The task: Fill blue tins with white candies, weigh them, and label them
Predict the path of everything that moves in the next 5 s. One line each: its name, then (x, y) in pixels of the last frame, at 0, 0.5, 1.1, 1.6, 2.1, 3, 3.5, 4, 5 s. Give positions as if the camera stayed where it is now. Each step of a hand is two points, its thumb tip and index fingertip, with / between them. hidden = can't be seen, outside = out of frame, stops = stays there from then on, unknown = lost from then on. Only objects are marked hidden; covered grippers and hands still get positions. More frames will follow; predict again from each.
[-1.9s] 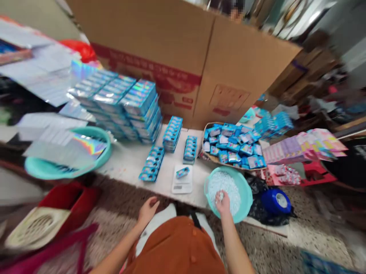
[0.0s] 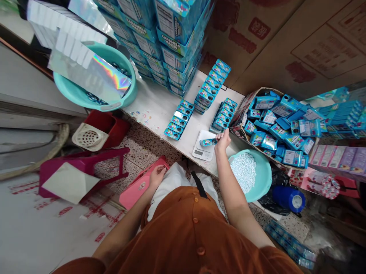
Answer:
blue candy tin: (208, 142) (208, 142) (208, 142) (208, 142) (238, 157) (232, 169) (208, 148) (209, 140) (209, 141)
handful of white candies: (220, 137) (225, 138) (232, 152) hidden hidden hidden hidden hidden hidden
left hand: (165, 168)/(164, 167) (166, 168)/(165, 166) (167, 166)/(165, 165) (199, 152)/(197, 140) (235, 160)/(241, 152) (233, 174)/(230, 165) (208, 152)/(207, 145) (209, 145)/(210, 137) (186, 158)/(186, 147)
right hand: (230, 128)/(223, 138) (234, 132)/(229, 138) (234, 146)/(235, 146) (243, 169)/(241, 167) (246, 186)/(243, 183) (248, 186)/(244, 184) (238, 184)/(235, 181) stops

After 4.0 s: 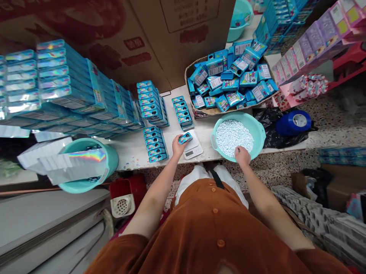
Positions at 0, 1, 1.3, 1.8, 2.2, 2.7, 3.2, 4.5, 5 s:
blue candy tin: (185, 139) (185, 139) (185, 139) (188, 136) (219, 134) (222, 136) (191, 140) (185, 138) (185, 138)
left hand: (188, 142)/(183, 135) (180, 164)/(174, 157) (179, 163)/(174, 156) (189, 140)/(186, 134) (220, 139)/(219, 132) (221, 140)/(222, 133) (194, 143)/(188, 140) (180, 166)/(174, 157) (177, 170)/(171, 162)

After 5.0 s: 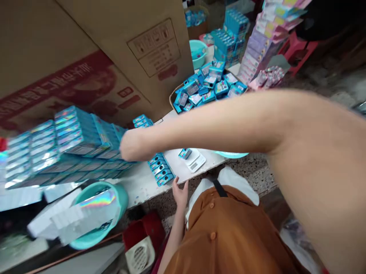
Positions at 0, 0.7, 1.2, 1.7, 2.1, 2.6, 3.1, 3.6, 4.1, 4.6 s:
teal basin of blue caps: (97, 215) (97, 215) (97, 215) (97, 215) (97, 215) (97, 215) (97, 215) (97, 215) (97, 215) (88, 219)

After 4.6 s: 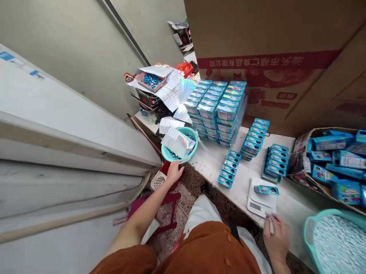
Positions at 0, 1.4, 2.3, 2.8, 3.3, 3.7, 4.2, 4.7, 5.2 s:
teal basin of blue caps: (180, 145) (194, 155) stops
holographic label sheet: (178, 142) (174, 134) (187, 140) (188, 142) (193, 149) stops
handful of blue round caps: hidden hidden hidden (200, 161) (215, 171) (227, 194) (238, 208) (245, 220) (247, 218)
left hand: (183, 167)/(183, 162) (166, 131)/(167, 131) (182, 143)/(181, 145) (180, 154)/(178, 155) (213, 166)/(213, 166) (226, 189)/(224, 188) (233, 166)/(232, 164) (238, 155)/(236, 152) (238, 158)/(235, 154)
right hand: (267, 220)/(267, 215) (193, 173)/(199, 165) (190, 166)/(194, 167) (196, 162)/(198, 162) (211, 169)/(212, 172) (223, 190)/(224, 196) (235, 195)/(232, 196) (247, 206)/(242, 207) (250, 205)/(246, 207)

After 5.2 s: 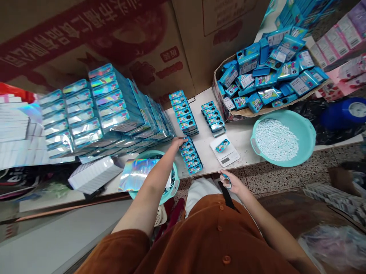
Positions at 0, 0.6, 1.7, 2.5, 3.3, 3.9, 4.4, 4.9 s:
handful of blue round caps: (226, 180) (223, 174) (221, 173) (221, 170) (212, 169) (211, 171) (217, 176) (210, 168)
left hand: (189, 140)/(185, 139) (204, 161)/(200, 153) (187, 144)/(186, 144) unknown
right hand: (221, 170)/(220, 173) (218, 162)/(220, 167) (217, 161)/(219, 167) (216, 159)/(219, 164) (209, 160)/(209, 166) (207, 165)/(207, 166) (212, 170)/(214, 170) (206, 166)/(208, 168)

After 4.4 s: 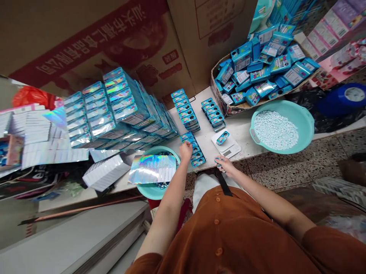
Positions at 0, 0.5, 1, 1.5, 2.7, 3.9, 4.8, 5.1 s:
handful of blue round caps: (220, 165) (212, 159) hidden hidden (208, 159) (208, 165) (213, 164) (211, 163)
left hand: (191, 145)/(191, 145) (192, 144)/(180, 140) (194, 145)/(183, 141) (195, 145)/(186, 143) (201, 161)/(201, 155) (197, 160)/(198, 157) (199, 155)/(185, 152) (200, 154)/(190, 152)
right hand: (214, 160)/(216, 160) (208, 157)/(210, 159) (197, 150)/(199, 147) (196, 150)/(200, 147) (204, 153)/(203, 156) (203, 157)/(203, 162) (208, 159)/(208, 159) (206, 157)/(207, 160)

